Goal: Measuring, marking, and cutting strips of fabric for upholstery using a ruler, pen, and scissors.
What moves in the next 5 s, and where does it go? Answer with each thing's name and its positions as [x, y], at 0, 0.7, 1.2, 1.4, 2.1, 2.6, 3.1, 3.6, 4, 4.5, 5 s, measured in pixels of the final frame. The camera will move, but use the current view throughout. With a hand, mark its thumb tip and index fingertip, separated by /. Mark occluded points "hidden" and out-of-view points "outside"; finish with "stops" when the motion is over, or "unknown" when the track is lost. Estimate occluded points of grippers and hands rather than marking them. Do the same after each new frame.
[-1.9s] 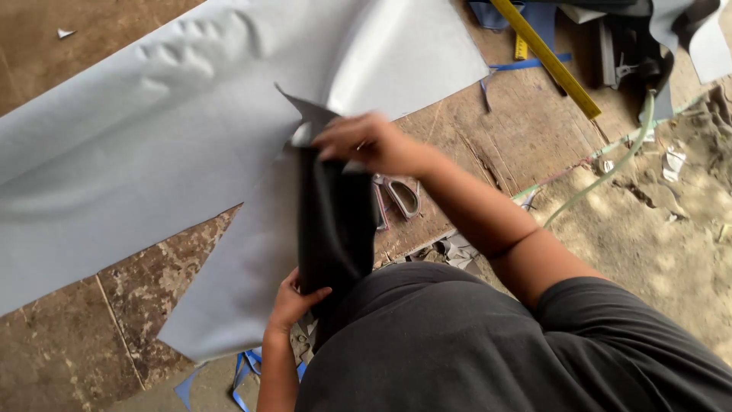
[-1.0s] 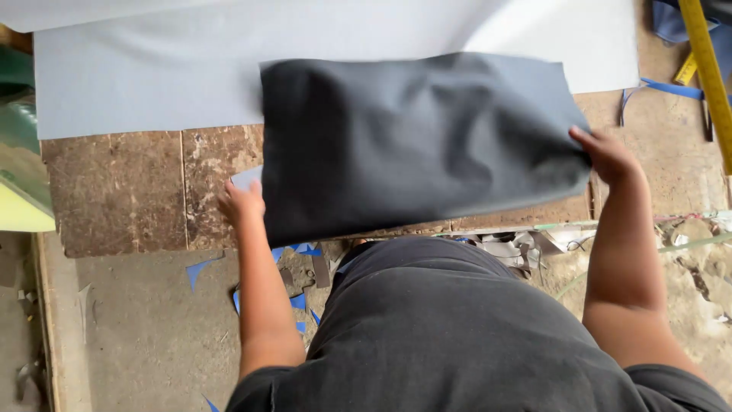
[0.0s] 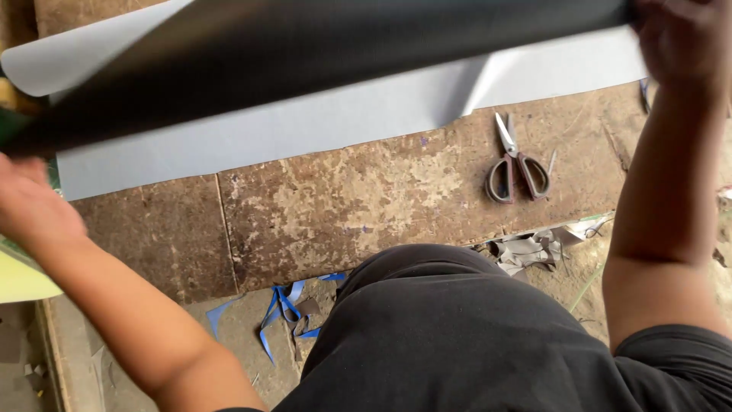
black leatherette piece with grey backing: [332, 46] [292, 211] [292, 233] [280, 237] [268, 228] [282, 201] [277, 202] [292, 212] [278, 196] [281, 178] [291, 167]
right hand: [648, 13]/[650, 8] [471, 140]/[482, 137] [436, 137]/[445, 132] [457, 109]/[453, 110] [401, 112]/[406, 111] [407, 101]/[421, 104] [417, 127]/[443, 119] [437, 143]/[453, 145] [426, 114]/[435, 112] [428, 114]/[438, 117] [369, 214]/[362, 203]

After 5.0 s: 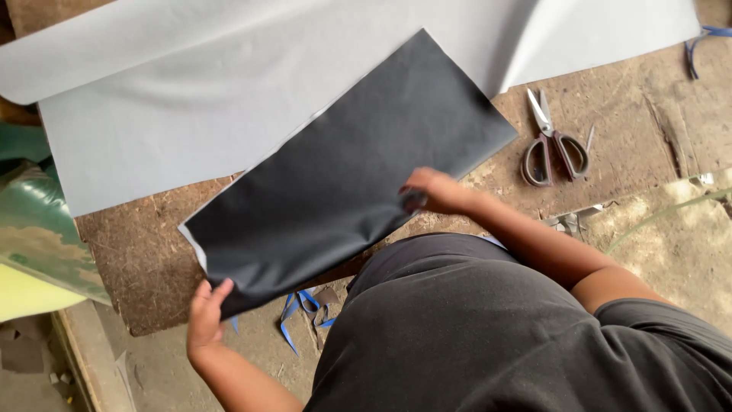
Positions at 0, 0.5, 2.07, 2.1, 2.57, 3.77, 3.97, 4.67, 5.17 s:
black leatherette piece with grey backing: [349, 177] [423, 121] outside stops
large roll of light grey fabric: [309, 63] [309, 63] [309, 63] [309, 63] [309, 63] [309, 63] [309, 63] [421, 50] [411, 73]
long yellow ruler: hidden outside outside outside outside [499, 178] stops
scissors with dark red handles: [549, 137] [549, 137] [549, 137] [549, 137] [549, 137] [549, 137] [549, 137] [543, 147] [644, 158]
thin black pen: hidden outside hidden hidden hidden outside outside [574, 135] [691, 155]
left hand: [228, 281]/[226, 274] [401, 174]/[398, 160] [572, 158]/[557, 152] [571, 157]/[554, 150] [510, 149]/[501, 141] [479, 173]/[474, 166] [460, 160]/[460, 152] [505, 110]/[497, 82] [514, 121]/[513, 117]
right hand: [407, 209]/[399, 198] [423, 199]/[418, 197] outside outside outside outside [721, 67]/[731, 52] [544, 174]/[556, 152] [644, 174]/[659, 156]

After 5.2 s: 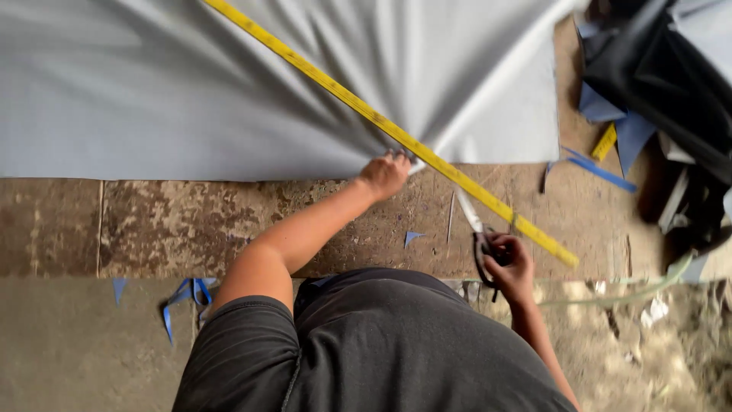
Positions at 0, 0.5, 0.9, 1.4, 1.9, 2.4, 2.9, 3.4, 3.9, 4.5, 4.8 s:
large roll of light grey fabric: [280, 92] [286, 150] [240, 151] [187, 151] [203, 139] [221, 148] [244, 132] [240, 130] [252, 124] [209, 119] [213, 117]
scissors with dark red handles: [482, 238] [427, 167] [398, 159] stops
thin black pen: [507, 246] [453, 167] [481, 176] [489, 220] [503, 200] [503, 193] [549, 269] [339, 72] [296, 5] [302, 80] [323, 56]
left hand: [404, 171]/[405, 167] [405, 262]/[403, 255] [294, 237]/[294, 228] [126, 196]/[100, 183] [111, 185]/[87, 172] [112, 183]/[86, 169] [114, 187]/[89, 173] [77, 101]/[70, 92] [92, 7]/outside [79, 103]/[59, 76] [98, 85]/[66, 36]
right hand: [479, 252]/[493, 240] [437, 185]/[441, 164] [470, 169]/[493, 160] [462, 210]/[495, 219] [476, 190]/[503, 195] [487, 192]/[497, 182] [546, 256]/[572, 269] [323, 64]/[334, 60] outside/[297, 5] [290, 96]/[290, 67] [317, 69]/[308, 33]

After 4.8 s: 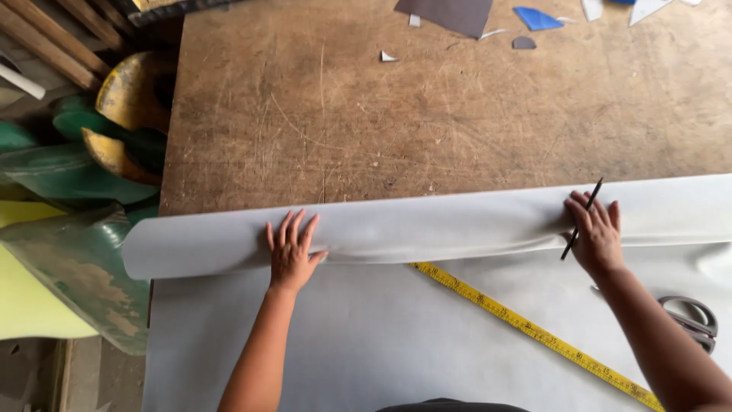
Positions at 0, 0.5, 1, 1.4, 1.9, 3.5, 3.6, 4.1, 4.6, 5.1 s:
large roll of light grey fabric: [446, 280] [433, 271] [436, 236] [427, 218] [463, 219] [481, 288] [482, 302] [349, 307] stops
long yellow ruler: [566, 351] [566, 351] [566, 351] [566, 351] [566, 351] [566, 351] [566, 351] [563, 312] [402, 348] [393, 360]
thin black pen: [582, 219] [579, 201] [571, 142] [554, 93] [645, 222] outside outside [650, 411] [413, 386] [401, 387]
left hand: [325, 252]/[316, 216] [332, 245]/[318, 204] [333, 175]/[321, 134] [327, 146]/[316, 105] [399, 275]/[384, 253] [415, 388]/[391, 358] [412, 387]/[388, 356] [322, 365]/[315, 354] [152, 383]/[148, 373] [144, 380]/[138, 372]
right hand: [563, 226]/[567, 197] [553, 218]/[562, 183] [545, 164]/[558, 127] [536, 124]/[544, 84] [605, 221]/[639, 205] outside outside [618, 406]/[626, 405] [406, 393]/[406, 401] [389, 394]/[393, 395]

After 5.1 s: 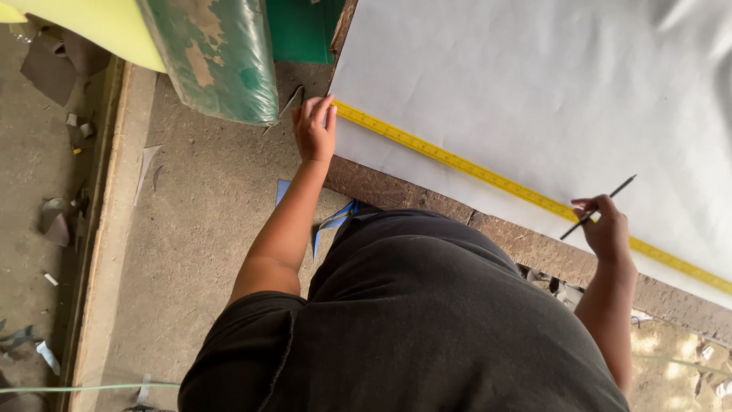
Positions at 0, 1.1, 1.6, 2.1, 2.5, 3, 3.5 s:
long yellow ruler: [532, 197] [542, 198] [541, 198] [547, 195] [556, 132] [567, 141] [557, 140]
thin black pen: [598, 207] [596, 247] [598, 234] [603, 231] [619, 167] [616, 181] [618, 159]
left hand: [332, 104]/[332, 93] [341, 101]/[318, 81] [341, 103]/[317, 82] [341, 86]/[333, 65] [350, 34]/[336, 11] [352, 38]/[340, 12] [350, 32]/[337, 12]
right hand: [573, 211]/[583, 211] [578, 232]/[576, 223] [584, 222]/[576, 220] [581, 215]/[596, 207] [602, 155]/[613, 148] [601, 159]/[604, 151] [599, 151]/[597, 151]

